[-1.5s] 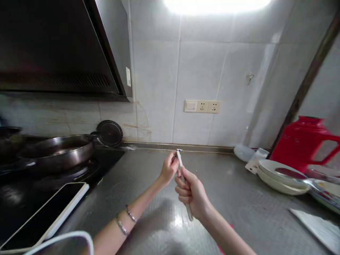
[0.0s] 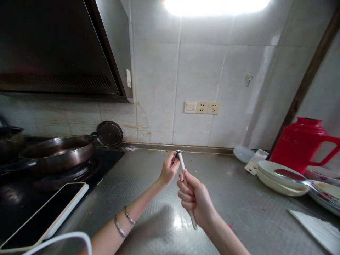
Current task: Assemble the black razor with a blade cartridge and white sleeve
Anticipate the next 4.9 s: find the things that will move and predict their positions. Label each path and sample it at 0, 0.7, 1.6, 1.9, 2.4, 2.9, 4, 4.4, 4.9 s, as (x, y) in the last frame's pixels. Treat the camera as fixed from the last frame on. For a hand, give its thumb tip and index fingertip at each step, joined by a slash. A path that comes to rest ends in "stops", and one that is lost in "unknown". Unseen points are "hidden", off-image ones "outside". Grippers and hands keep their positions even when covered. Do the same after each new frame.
black razor handle: (176, 157) (170, 155) (170, 163) (170, 157) (179, 168) (178, 168) (177, 167) (165, 153) (167, 152)
white toothbrush: (186, 187) (192, 169) (184, 163) (197, 154) (192, 155) (191, 155) (191, 154) (198, 152) (196, 149)
left hand: (181, 158)/(181, 158) (178, 156)/(177, 159) (181, 161)/(170, 169) (179, 155)/(171, 166) (186, 160)/(182, 166) (184, 159)/(180, 165) (184, 158)/(180, 165) (173, 145)/(168, 153) (175, 146)/(169, 152)
right hand: (185, 167)/(184, 178) (191, 164)/(187, 168) (185, 164)/(191, 170) (194, 154)/(200, 162) (184, 152)/(190, 159) (185, 153)/(190, 162) (185, 152)/(190, 160) (193, 150)/(197, 158) (194, 148)/(191, 151)

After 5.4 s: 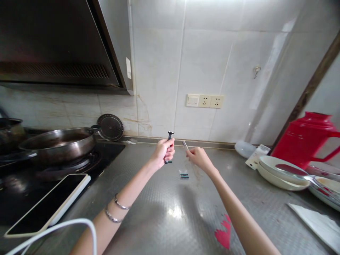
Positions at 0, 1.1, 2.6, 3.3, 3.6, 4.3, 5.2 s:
black razor handle: (168, 145) (172, 150) (176, 158) (170, 151) (168, 148) (167, 149) (178, 152)
white toothbrush: (189, 151) (179, 191) stops
dark blade cartridge: (184, 174) hidden (184, 174) (183, 154) (180, 149) (179, 146) (180, 141)
left hand: (177, 139)/(171, 146) (180, 144)/(175, 150) (184, 157)/(179, 162) (180, 150)/(178, 152) (178, 149)/(176, 150) (174, 145)/(174, 147) (183, 154)/(181, 154)
right hand: (187, 151)/(189, 160) (177, 173)/(180, 178) (186, 172)/(184, 175) (186, 154)/(184, 158) (182, 149)/(179, 152) (185, 148)/(180, 146) (185, 144)/(181, 142)

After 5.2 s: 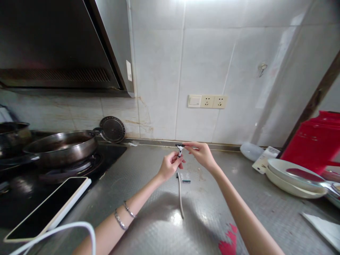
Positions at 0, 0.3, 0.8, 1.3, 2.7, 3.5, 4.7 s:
black razor handle: (179, 155) (179, 155) (179, 156) (180, 158) (173, 154) (172, 162) (172, 183)
dark blade cartridge: (180, 145) (180, 145) (180, 146) (181, 145) (173, 141) (171, 149) (170, 172)
left hand: (184, 158)/(182, 158) (184, 158)/(182, 158) (185, 158)/(183, 158) (184, 158)/(184, 158) (179, 151)/(177, 152) (177, 157)/(172, 159) (169, 157)/(164, 163)
right hand: (186, 147)/(182, 145) (186, 147)/(182, 146) (187, 148)/(182, 147) (187, 148)/(183, 146) (186, 149)/(185, 150) (173, 170)/(176, 177) (172, 190)/(177, 195)

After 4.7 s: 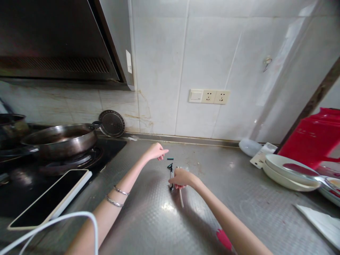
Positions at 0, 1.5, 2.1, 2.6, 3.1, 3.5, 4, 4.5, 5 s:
dark blade cartridge: (170, 159) (182, 157) (185, 168) (185, 170) (185, 171) (185, 171) (185, 172) (184, 170) (182, 161)
left hand: (169, 151)/(164, 157) (179, 158)/(180, 158) (176, 155)/(176, 152) (175, 154)/(174, 153) (174, 154)/(174, 153) (174, 153)/(173, 154) (174, 154)/(174, 155) (176, 157)/(176, 158) (183, 159)/(181, 165)
right hand: (172, 183)/(177, 187) (187, 158)/(185, 157) (191, 169)/(189, 169) (190, 172)/(188, 171) (190, 170)/(188, 172) (190, 169)/(188, 170) (188, 172)/(185, 171) (189, 170)/(186, 173) (186, 162)/(184, 165)

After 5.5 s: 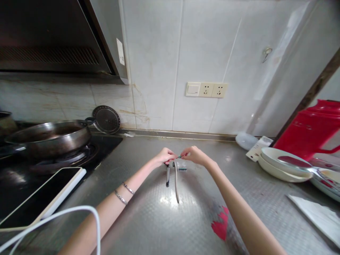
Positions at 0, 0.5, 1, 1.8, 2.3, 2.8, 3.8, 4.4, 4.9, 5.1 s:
black razor handle: (168, 175) (168, 175) (168, 175) (168, 175) (165, 176) (205, 172) (222, 181) stops
white toothbrush: (176, 182) (176, 182) (176, 182) (176, 182) (176, 182) (176, 180) (198, 173) (234, 176) (230, 180) (231, 184)
dark blade cartridge: (166, 161) (166, 161) (166, 161) (166, 161) (166, 163) (198, 157) hidden (211, 162) stops
dark blade cartridge: (178, 157) (181, 164) (181, 166) (182, 167) (182, 167) (182, 167) hidden (182, 166) stops
left hand: (179, 157)/(177, 160) (183, 171)/(183, 158) (181, 172)/(183, 161) (173, 145)/(173, 147) (162, 158)/(161, 163) (174, 178)/(169, 181) (199, 177)/(195, 177) (186, 172)/(184, 162) (180, 171)/(182, 161) (183, 171)/(183, 160)
right hand: (183, 158)/(181, 158) (187, 163)/(184, 164) (186, 164)/(183, 167) (176, 163)/(181, 168) (167, 177)/(168, 180) (202, 170)/(209, 180) (195, 163)/(199, 173) (226, 167)/(229, 173) (222, 169)/(226, 174) (222, 166)/(225, 169)

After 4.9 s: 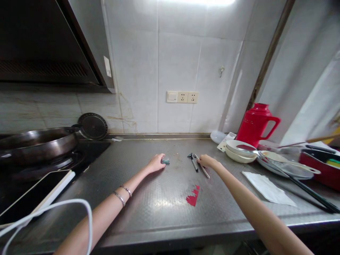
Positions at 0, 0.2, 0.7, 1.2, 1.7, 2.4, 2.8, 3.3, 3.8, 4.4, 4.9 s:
black razor handle: (194, 164) (194, 164) (194, 164) (194, 164) (194, 164) (194, 164) (194, 164) (194, 164) (194, 164) (190, 162) (161, 156)
dark blade cartridge: (190, 155) (190, 155) (190, 155) (190, 155) (190, 155) (190, 155) (190, 155) (190, 155) (190, 155) (189, 155) (160, 147)
dark blade cartridge: (166, 161) (167, 159) (181, 163) (209, 160) (206, 163) stops
clear plastic case with spare blade: (166, 162) (167, 161) (181, 165) (209, 161) (206, 164) stops
left hand: (165, 165)/(166, 157) (167, 165)/(166, 156) (181, 170)/(182, 157) (155, 158)/(154, 153) (141, 156)/(142, 155) (142, 162)/(142, 165) (143, 162)/(142, 165) (142, 162)/(142, 165) (142, 162)/(142, 165) (142, 162)/(142, 165) (160, 153)/(156, 160)
right hand: (198, 160)/(202, 164) (197, 157)/(200, 159) (185, 170)/(180, 161) (214, 165)/(208, 157) (210, 166)/(204, 157) (169, 160)/(171, 164) (168, 162)/(170, 166) (168, 160)/(171, 165) (195, 160)/(198, 165) (192, 165)/(196, 169) (163, 160)/(166, 161)

